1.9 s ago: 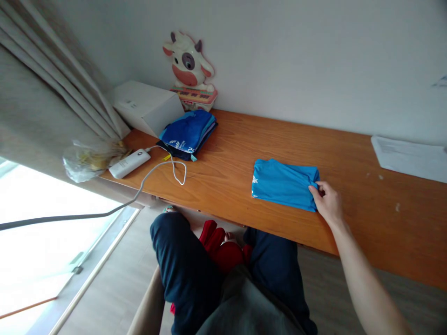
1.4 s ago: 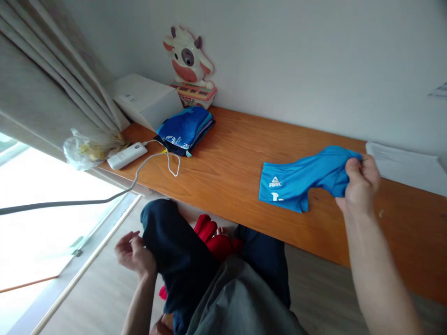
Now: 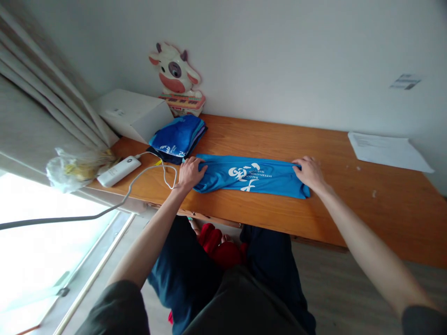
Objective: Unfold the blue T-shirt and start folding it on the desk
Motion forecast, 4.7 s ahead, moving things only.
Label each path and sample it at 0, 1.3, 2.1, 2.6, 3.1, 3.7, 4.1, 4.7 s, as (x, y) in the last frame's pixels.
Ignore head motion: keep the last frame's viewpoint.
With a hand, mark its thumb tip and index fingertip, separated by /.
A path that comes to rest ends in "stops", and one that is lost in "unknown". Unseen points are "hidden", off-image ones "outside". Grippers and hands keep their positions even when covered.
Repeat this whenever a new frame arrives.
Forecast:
light blue T-shirt: (250, 176) (251, 187) (259, 170) (258, 182) (258, 181) (256, 180) stops
left hand: (206, 166)/(205, 163) (217, 176)/(211, 161) (216, 152)/(215, 149) (207, 180)/(217, 179) (197, 180)/(201, 170) (200, 185)/(200, 173) (195, 186)/(196, 176) (205, 182)/(202, 179)
right hand: (294, 166)/(291, 163) (293, 191)/(291, 182) (324, 155)/(330, 166) (315, 190)/(318, 191) (320, 176)/(320, 177) (301, 183)/(299, 168) (301, 175)/(302, 175) (311, 177)/(312, 180)

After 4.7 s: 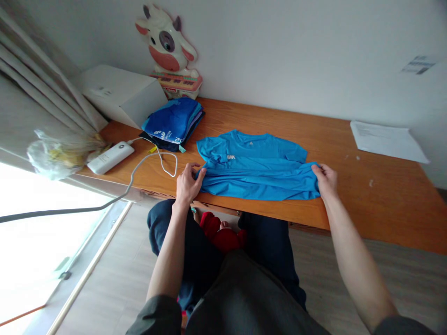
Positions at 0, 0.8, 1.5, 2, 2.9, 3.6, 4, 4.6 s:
left hand: (204, 169)/(200, 167) (196, 168)/(192, 165) (195, 167)/(189, 165) (193, 167)/(189, 167) (192, 170)/(198, 169) (194, 172)/(195, 161) stops
right hand: (312, 165)/(312, 168) (315, 164)/(314, 167) (311, 166)/(315, 164) (312, 165)/(317, 165) (309, 168)/(314, 165) (315, 172)/(322, 164) (309, 167)/(307, 166) (309, 172)/(305, 166)

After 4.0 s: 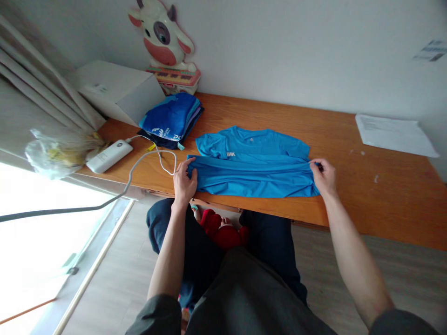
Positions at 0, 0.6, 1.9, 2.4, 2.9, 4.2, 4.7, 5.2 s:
light blue T-shirt: (253, 165) (253, 165) (253, 165) (253, 164) (254, 165) (257, 168) (261, 197) (260, 171)
left hand: (195, 170)/(196, 159) (194, 170)/(196, 159) (194, 170)/(195, 160) (193, 169)/(193, 160) (192, 168)/(192, 160) (182, 182)/(178, 171) (168, 227)/(165, 226) (196, 175)/(206, 181)

